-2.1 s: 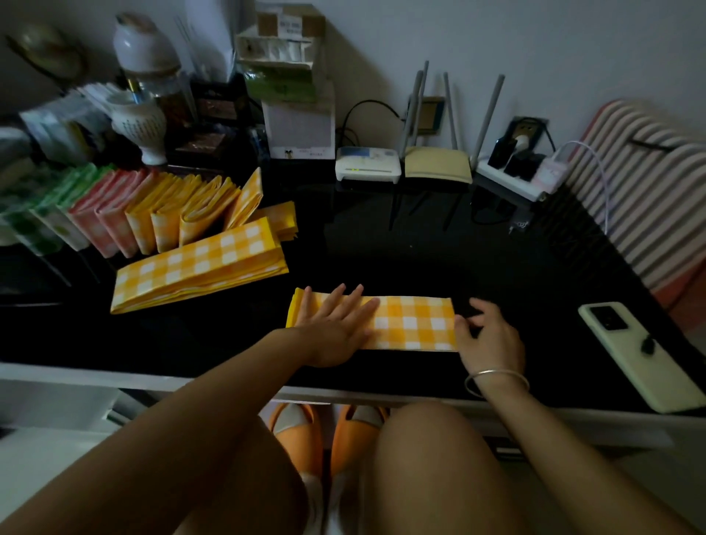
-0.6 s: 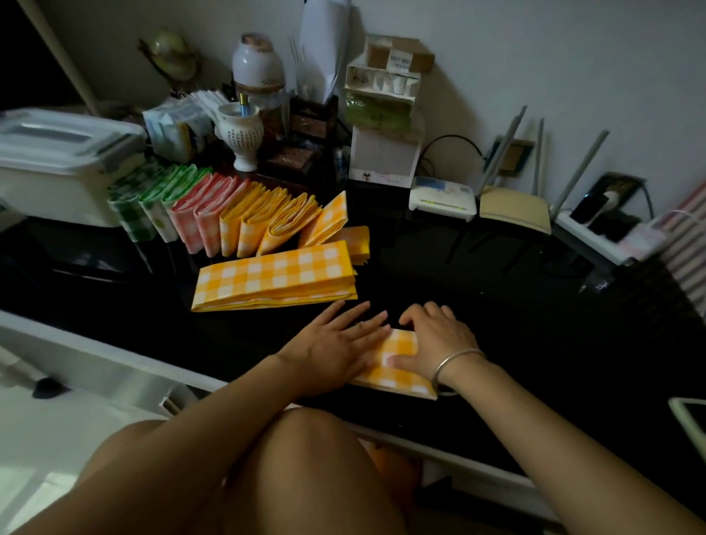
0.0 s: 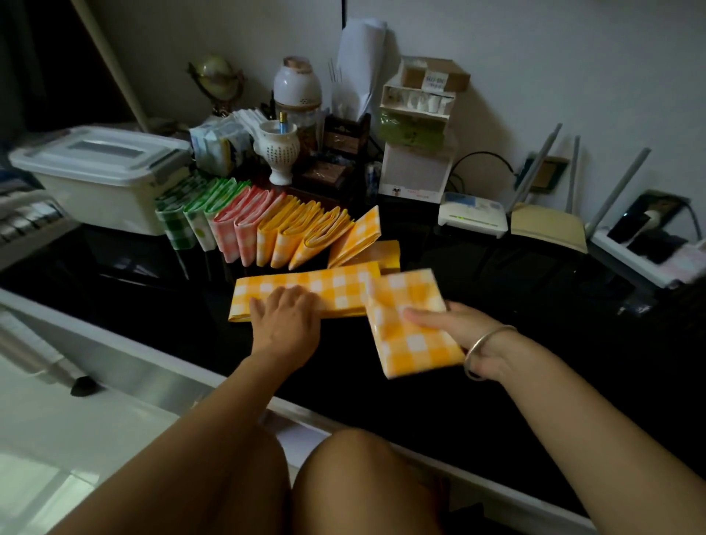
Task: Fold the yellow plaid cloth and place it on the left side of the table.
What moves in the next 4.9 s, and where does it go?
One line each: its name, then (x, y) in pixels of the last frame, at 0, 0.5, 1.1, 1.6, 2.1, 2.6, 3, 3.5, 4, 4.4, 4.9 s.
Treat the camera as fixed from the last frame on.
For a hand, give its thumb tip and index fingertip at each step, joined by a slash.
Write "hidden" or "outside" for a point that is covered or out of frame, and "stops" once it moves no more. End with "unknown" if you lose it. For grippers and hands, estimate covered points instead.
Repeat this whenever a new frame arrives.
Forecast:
yellow plaid cloth: (413, 322) (380, 293) (387, 303) (414, 292) (467, 343) (438, 344) (422, 347) (429, 323) (431, 300) (430, 301) (407, 286)
yellow plaid cloth: (307, 293) (321, 307) (342, 289) (389, 307) (388, 317) (378, 347) (381, 334) hidden hidden hidden hidden
yellow plaid cloth: (364, 245) (364, 245) (364, 245) (364, 245) (364, 245) (364, 245) (364, 245) (364, 245) (364, 245) (374, 258) (361, 233)
left hand: (319, 303)/(315, 290) (301, 307)/(296, 294) (355, 286)/(326, 254) (378, 289)/(395, 274) (390, 315)/(380, 269) (400, 339)/(370, 314) (383, 308)/(363, 318) (420, 299)/(416, 301) (369, 282)/(345, 244) (368, 278)/(367, 253) (355, 235)/(356, 233)
right hand: (400, 316)/(398, 313) (373, 282)/(371, 287) (376, 291)/(365, 304) (399, 299)/(399, 304) (460, 333)/(462, 337) (442, 335)/(439, 346) (422, 340)/(418, 351) (429, 315)/(444, 317) (438, 309)/(450, 276) (436, 303)/(452, 273) (411, 279)/(432, 267)

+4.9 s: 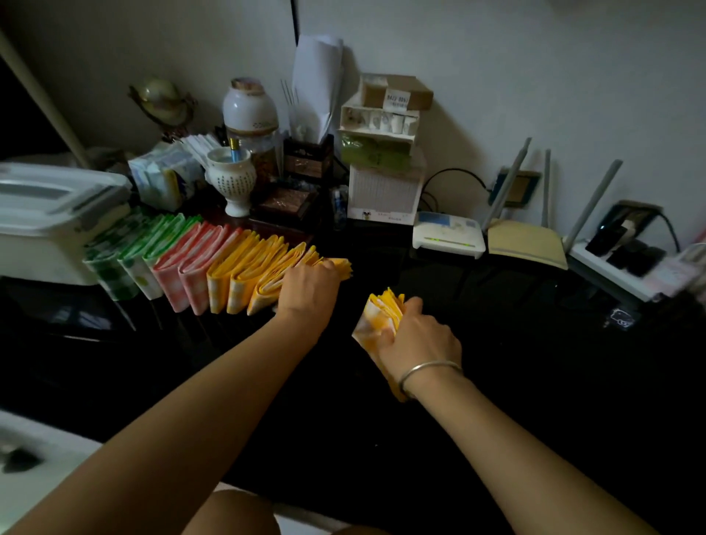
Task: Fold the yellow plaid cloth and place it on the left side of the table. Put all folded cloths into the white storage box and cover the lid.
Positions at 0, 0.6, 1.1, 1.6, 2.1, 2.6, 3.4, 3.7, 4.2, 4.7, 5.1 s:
yellow plaid cloth: (382, 329) (328, 283) hidden hidden hidden hidden hidden hidden hidden hidden hidden
yellow plaid cloth: (329, 268) (292, 279) hidden hidden hidden hidden hidden hidden hidden hidden hidden
bunch of folded yellow cloths: (254, 274) (254, 274) (276, 278) (285, 281) (333, 304) (453, 420) (469, 450) (459, 438) (454, 426) (416, 407) (345, 363)
bunch of folded green and pink cloths: (158, 260) (158, 260) (169, 257) (197, 265) (247, 292) (358, 408) (368, 459) (371, 455) (349, 447) (338, 458) (304, 444)
left hand: (321, 272)/(322, 268) (291, 247)/(286, 248) (125, 252)/(106, 243) (185, 232)/(147, 259) (268, 262)/(222, 264) (377, 375)/(303, 352) (342, 409)/(297, 382) (339, 400)/(313, 416) (325, 354)/(291, 336) (321, 380)/(290, 417) (251, 382)/(233, 429)
right hand: (386, 322)/(408, 304) (305, 258)/(351, 274) (276, 259)/(341, 267) (287, 261)/(345, 260) (331, 286)/(378, 280) (454, 421)/(482, 399) (446, 375)/(503, 371) (387, 425)/(469, 351) (383, 424)/(461, 348) (351, 422)/(415, 331) (290, 405)/(323, 303)

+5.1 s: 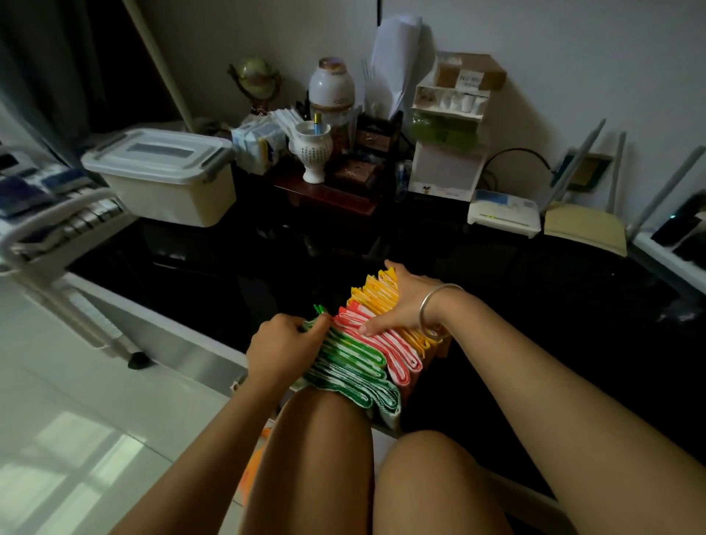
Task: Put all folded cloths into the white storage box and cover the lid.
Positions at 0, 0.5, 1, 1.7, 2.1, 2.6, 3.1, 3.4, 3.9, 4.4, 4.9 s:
bunch of folded yellow cloths: (399, 309) (363, 296) (357, 292) (359, 293) (399, 311) (420, 318) (423, 317) (420, 317) (414, 310) (449, 368) (421, 313)
bunch of folded green and pink cloths: (364, 362) (342, 358) (349, 359) (348, 359) (368, 366) (383, 373) (378, 366) (376, 367) (388, 376) stops
white storage box: (168, 196) (168, 196) (165, 194) (207, 210) (284, 243) (322, 263) (378, 272) (378, 272) (413, 248) stops
white box lid with gray handle: (159, 153) (159, 153) (159, 153) (206, 171) (289, 201) (329, 217) (381, 226) (383, 225) (386, 224) (386, 226) (387, 215)
left hand: (326, 311)/(310, 344) (292, 294)/(293, 335) (245, 206)/(242, 178) (262, 225)/(262, 200) (364, 242)/(384, 204) (387, 247)/(409, 216) (316, 219)/(286, 213) (305, 221)/(299, 239) (420, 218)/(415, 208) (466, 257)/(462, 222) (471, 228)/(460, 217)
right hand: (357, 329)/(385, 259) (341, 326)/(341, 254) (341, 325)/(340, 254) (343, 328)/(344, 257) (375, 339)/(389, 274) (392, 342)/(412, 281) (388, 343)/(416, 280) (387, 343)/(416, 279) (388, 341)/(410, 288) (429, 310)/(433, 302) (390, 341)/(424, 273)

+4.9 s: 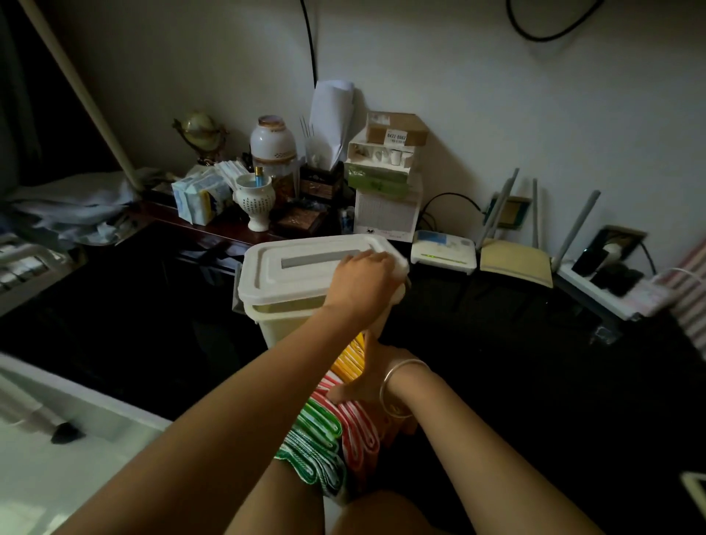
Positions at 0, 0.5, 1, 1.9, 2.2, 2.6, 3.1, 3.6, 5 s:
bunch of folded yellow cloths: (359, 362) (353, 360) (359, 362) (373, 374) (379, 381) (369, 378) (365, 373) (372, 373) (371, 363)
bunch of folded green and pink cloths: (329, 436) (311, 422) (314, 421) (324, 431) stops
white box lid with gray handle: (320, 266) (272, 231) (165, 309) (187, 310) stops
left hand: (400, 274)/(391, 263) (289, 261)/(332, 228) (205, 333)/(228, 286) (335, 393)/(348, 356) (326, 391)/(345, 374) (325, 392)/(337, 380) (329, 397)/(330, 376) (331, 399)/(329, 362) (332, 396)/(335, 385)
right hand: (326, 395)/(362, 319) (310, 396)/(345, 341) (322, 394)/(359, 324) (338, 388)/(366, 320) (323, 381)/(364, 319) (351, 334)/(381, 316) (364, 327)/(392, 340) (340, 375)/(382, 340) (344, 382)/(390, 325)

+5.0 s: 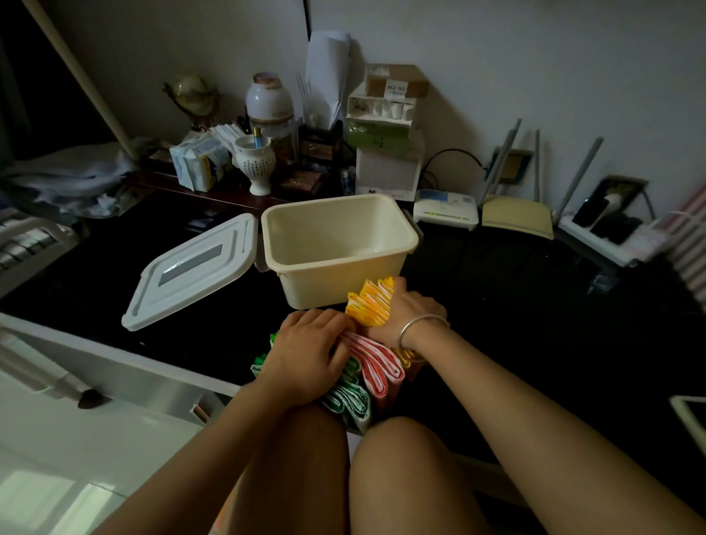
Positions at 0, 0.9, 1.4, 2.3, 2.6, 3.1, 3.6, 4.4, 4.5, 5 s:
bunch of folded yellow cloths: (381, 312) (371, 182) (364, 243) (382, 264) (390, 264) (383, 267) (395, 266) (374, 263) stops
bunch of folded green and pink cloths: (342, 375) (343, 388) (356, 382) (380, 367) (380, 367) (380, 367) (380, 367) (380, 367) (379, 366) (361, 361)
left hand: (347, 339)/(348, 332) (353, 347)/(360, 344) (368, 338)/(383, 324) (362, 238)/(345, 252) (385, 256)/(353, 270) (400, 261)/(353, 273) (401, 265)/(364, 263) (346, 280)/(343, 271) (317, 309)/(314, 308) (318, 309)/(308, 307)
right hand: (356, 329)/(397, 277) (355, 167)/(424, 151) (347, 249)/(397, 212) (378, 242)/(394, 221) (416, 257)/(410, 254) (406, 248)/(423, 242) (404, 240)/(419, 246) (464, 351)/(470, 367) (453, 347)/(457, 373) (382, 354)/(409, 338)

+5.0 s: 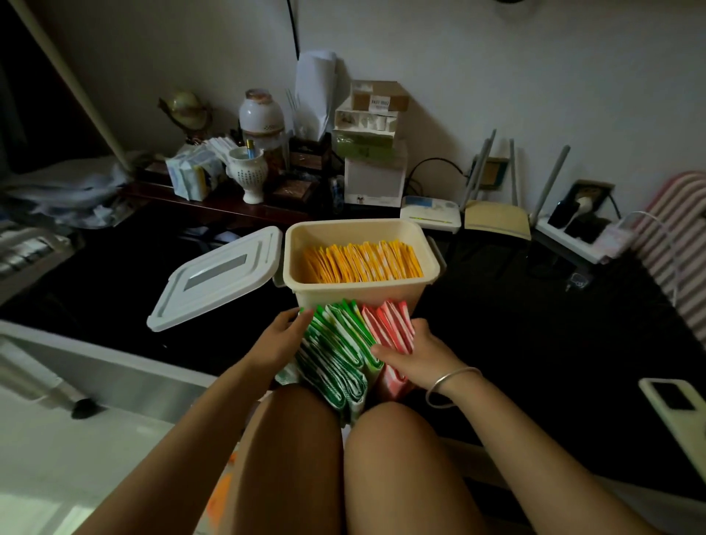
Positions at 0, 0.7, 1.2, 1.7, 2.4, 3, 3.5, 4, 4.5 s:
bunch of folded green and pink cloths: (353, 353) (354, 357) (363, 357) (384, 356) (379, 357) (364, 360) (346, 362) (323, 349) (316, 344)
left hand: (312, 306)/(302, 306) (337, 314)/(341, 316) (358, 307)/(364, 311) (393, 311)/(379, 314) (385, 313)/(390, 299) (309, 303)/(321, 296) (305, 319)/(294, 369) (367, 345)/(285, 333) (358, 350)/(280, 325)
right hand: (372, 345)/(398, 331) (352, 326)/(385, 319) (383, 373)/(379, 330) (418, 398)/(406, 322) (397, 337)/(407, 321) (351, 349)/(399, 325) (341, 354)/(383, 321) (360, 317)/(344, 334) (346, 324)/(337, 341)

